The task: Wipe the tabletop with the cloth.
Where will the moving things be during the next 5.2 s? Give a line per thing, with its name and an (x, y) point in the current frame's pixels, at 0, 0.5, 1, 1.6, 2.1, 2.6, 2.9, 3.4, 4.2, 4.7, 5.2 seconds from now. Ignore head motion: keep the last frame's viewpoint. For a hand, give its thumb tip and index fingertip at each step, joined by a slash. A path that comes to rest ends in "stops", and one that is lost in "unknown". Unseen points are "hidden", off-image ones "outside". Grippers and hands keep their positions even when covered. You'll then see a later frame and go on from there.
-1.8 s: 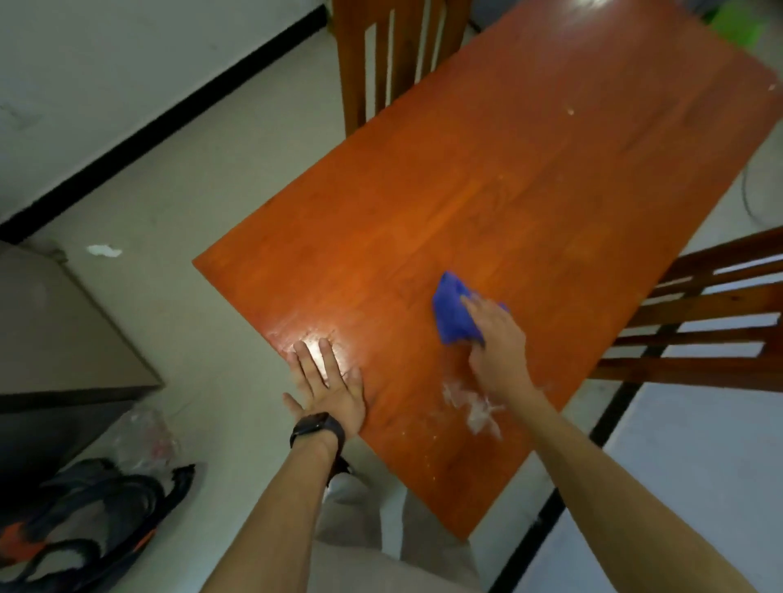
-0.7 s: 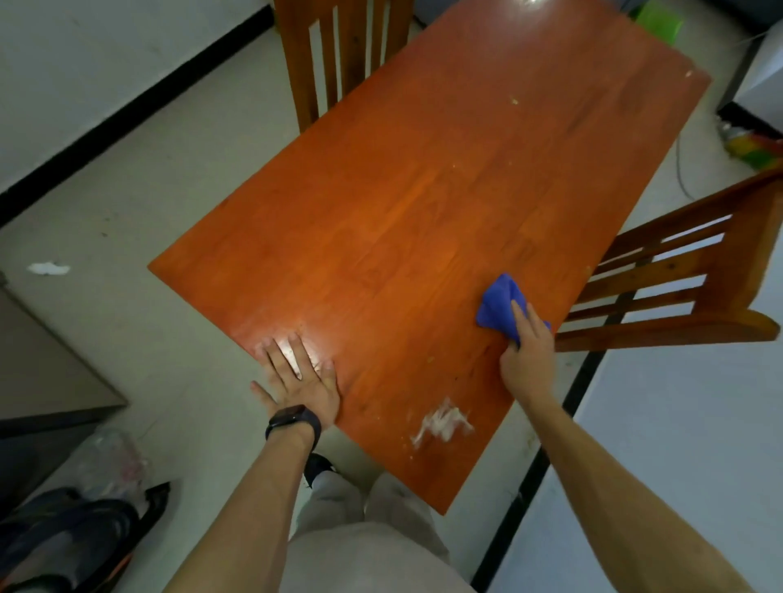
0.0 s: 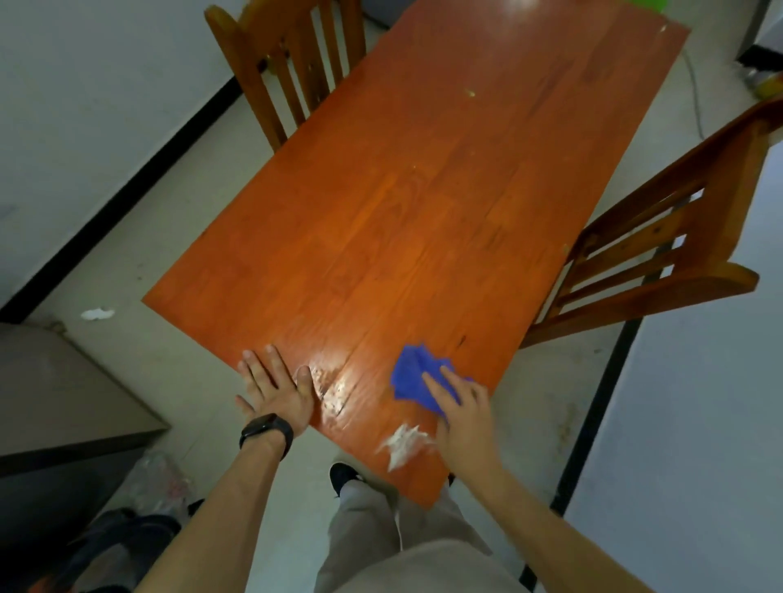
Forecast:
blue cleaning cloth: (422, 377) (452, 338) (447, 365) (372, 439) (298, 451) (295, 405) (397, 349) (188, 322) (176, 234) (268, 269) (277, 348)
left hand: (306, 368)/(270, 348) (299, 394)/(274, 365) (276, 412)/(273, 367) (259, 422)/(269, 370) (260, 417)/(270, 369) (235, 416)/(253, 366) (140, 347)/(147, 295) (112, 327)/(131, 281) (112, 324)/(133, 298) (151, 321)/(169, 273) (142, 329)/(172, 272)
right hand: (448, 419)/(431, 375) (469, 379)/(460, 338) (464, 408)/(459, 367) (391, 476)/(391, 428) (332, 481)/(308, 437) (310, 446)/(298, 402) (387, 380)/(411, 355) (204, 340)/(201, 304) (188, 267)/(181, 240) (268, 306)/(281, 275) (289, 379)/(294, 343)

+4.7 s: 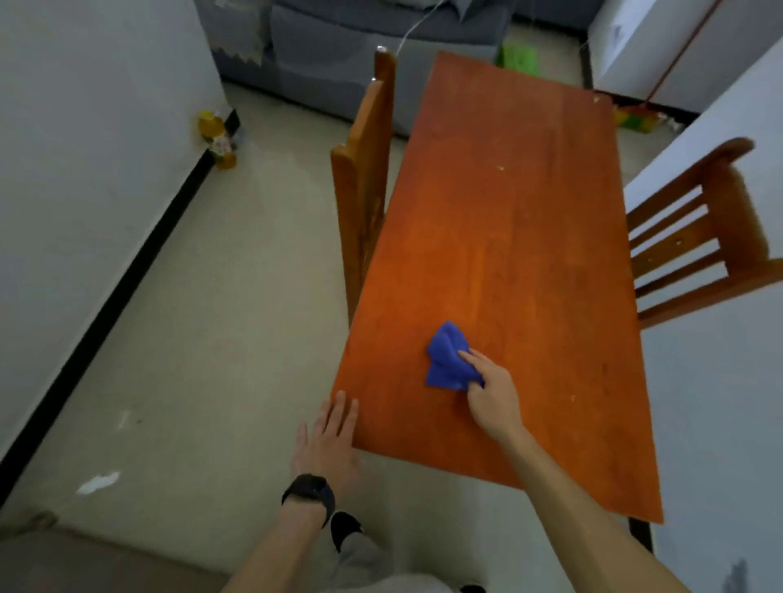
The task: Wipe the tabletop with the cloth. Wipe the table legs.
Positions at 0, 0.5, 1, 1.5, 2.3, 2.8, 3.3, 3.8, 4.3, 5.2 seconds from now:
blue cleaning cloth: (451, 359) (494, 429) (485, 503) outside outside outside outside (506, 548) (519, 500) (569, 489)
left hand: (354, 451)/(350, 395) (348, 462)/(355, 393) (353, 457)/(355, 397) outside outside outside outside (503, 541)/(506, 529) (489, 468)/(494, 462) (524, 467)/(536, 467)
right hand: (476, 394)/(461, 361) (525, 453)/(509, 419) (511, 540)/(491, 505) outside outside outside outside (506, 545)/(502, 525) (521, 509)/(523, 491) (567, 496)/(572, 484)

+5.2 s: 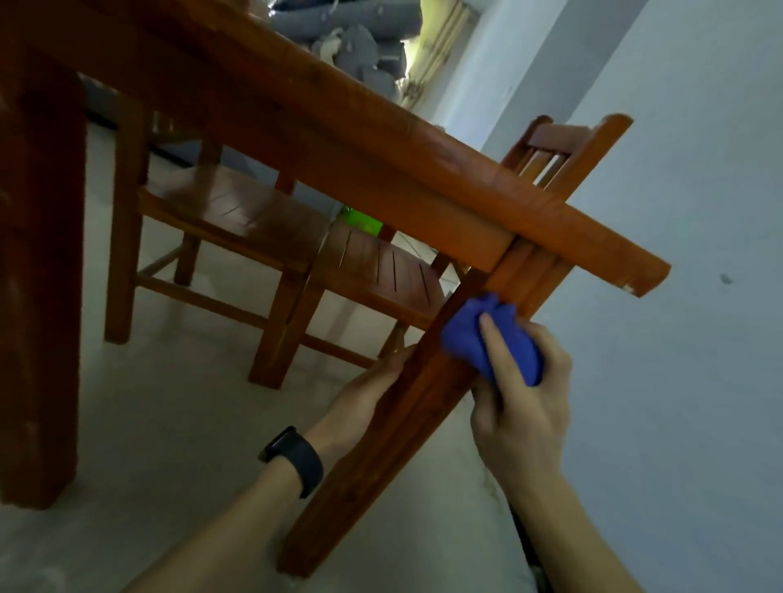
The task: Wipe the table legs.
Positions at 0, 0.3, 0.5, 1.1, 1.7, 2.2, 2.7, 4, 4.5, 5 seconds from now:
blue cleaning cloth: (489, 339) (410, 466) (509, 339) (537, 324) (559, 337) (501, 409) (544, 354) (385, 505) (374, 513) outside
left hand: (399, 354)/(421, 346) (402, 357)/(420, 346) (417, 361)/(427, 346) (463, 349)/(473, 315) (484, 354)/(466, 302) (486, 355)/(480, 309) (493, 356)/(489, 309) (445, 395)/(430, 359) (425, 416)/(398, 384) (425, 420)/(405, 392)
right hand: (487, 363)/(492, 318) (421, 498)/(401, 448) (503, 359)/(518, 318) (523, 338)/(563, 302) (574, 334)/(570, 307) (513, 396)/(499, 394) (553, 344)/(546, 327) (389, 504)/(387, 482) (383, 515)/(366, 504) (336, 574)/(321, 587)

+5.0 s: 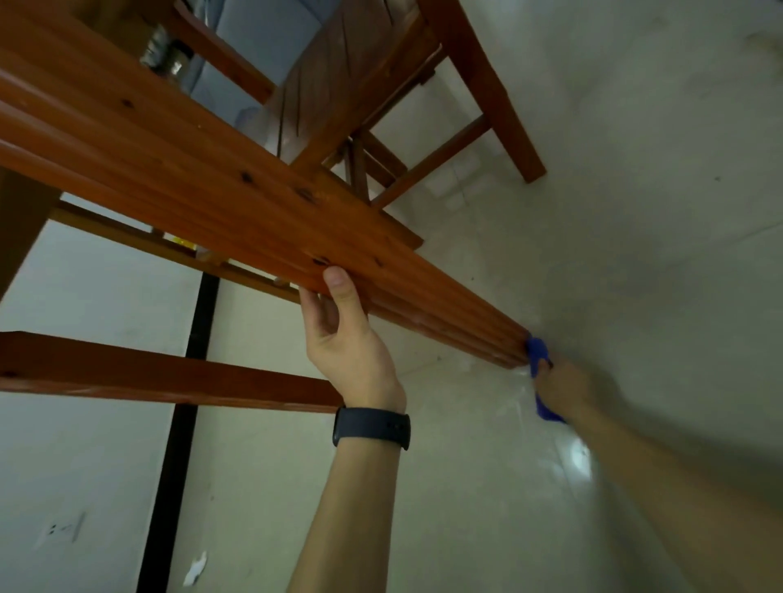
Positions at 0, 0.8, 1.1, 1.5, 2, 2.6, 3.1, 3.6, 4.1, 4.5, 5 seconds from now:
blue cleaning cloth: (542, 377) (486, 328) (500, 352) (466, 359) (448, 346) (445, 329) (411, 338) (344, 326) (444, 388) (471, 355) (494, 376)
left hand: (337, 272)/(310, 260) (330, 271)/(313, 255) (316, 284)/(307, 268) (306, 300)/(331, 276) (308, 307)/(346, 290) (310, 298)/(339, 283) (380, 343)/(415, 349) (317, 313)/(310, 292) (425, 362)/(442, 357) (451, 341)/(471, 345) (475, 366)/(481, 358)
right hand: (544, 356)/(547, 366) (480, 332)/(495, 306) (494, 345)/(511, 316) (480, 378)/(447, 351) (469, 368)/(432, 338) (459, 347)/(425, 311) (434, 368)/(410, 332) (365, 321)/(343, 316) (365, 301)/(388, 247) (387, 301)/(388, 271) (420, 318)/(426, 280)

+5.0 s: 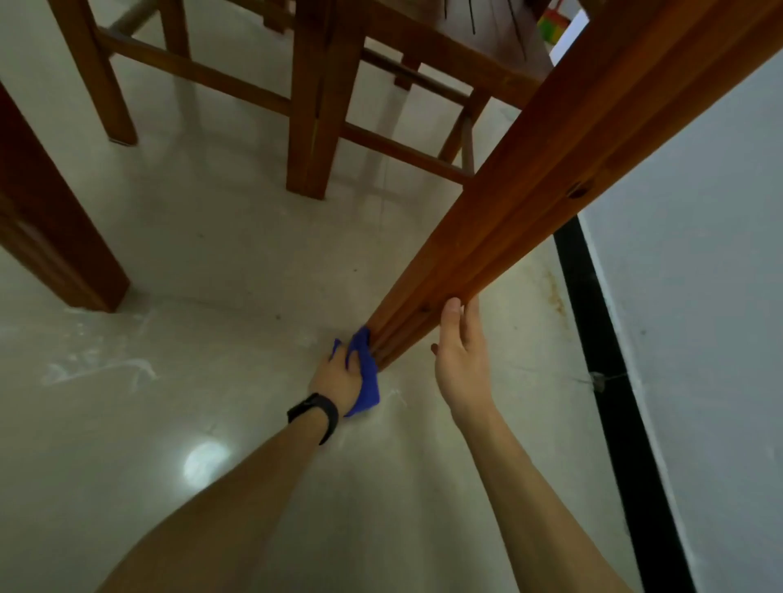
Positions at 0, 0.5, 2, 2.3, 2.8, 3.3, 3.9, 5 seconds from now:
blue cleaning cloth: (360, 370) (356, 410) (357, 373) (353, 389) (365, 391) (348, 298) (303, 357) outside
left hand: (355, 352)/(351, 347) (360, 361)/(372, 372) (399, 263)/(419, 282) (396, 262)/(416, 281) (395, 307)/(392, 300) (347, 272)/(340, 253) (300, 336)/(304, 325) unknown
right hand: (452, 293)/(469, 265) (366, 397)/(380, 382) (362, 370)/(375, 368) (356, 392)/(361, 388) (363, 391)/(374, 373) (480, 285)/(476, 273) (326, 342)/(324, 342) outside

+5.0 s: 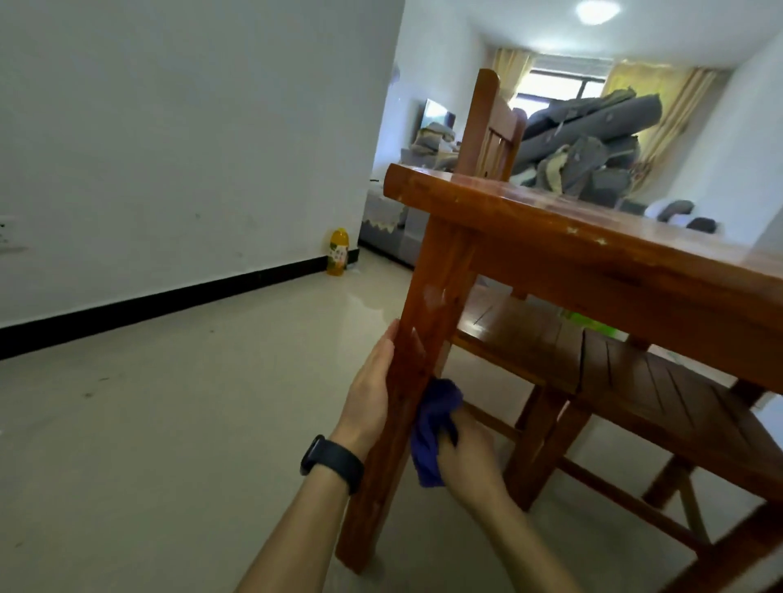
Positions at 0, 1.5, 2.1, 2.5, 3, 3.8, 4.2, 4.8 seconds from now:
blue cleaning cloth: (434, 428) (429, 289) (407, 394) (403, 444) (370, 509) (379, 443) (398, 448) (376, 475)
left hand: (392, 339)/(403, 317) (337, 336)/(387, 346) (355, 360)/(386, 366) (354, 385)/(378, 390) (377, 479)/(383, 505) (375, 442)/(381, 416) (395, 452)/(402, 409) (369, 466)/(376, 440)
right hand: (438, 420)/(428, 415) (425, 316)/(419, 279) (418, 423)/(401, 388) (411, 479)/(402, 427) (369, 502)/(379, 482) (433, 371)/(438, 352) (442, 362)/(440, 352) (408, 377)/(437, 348)

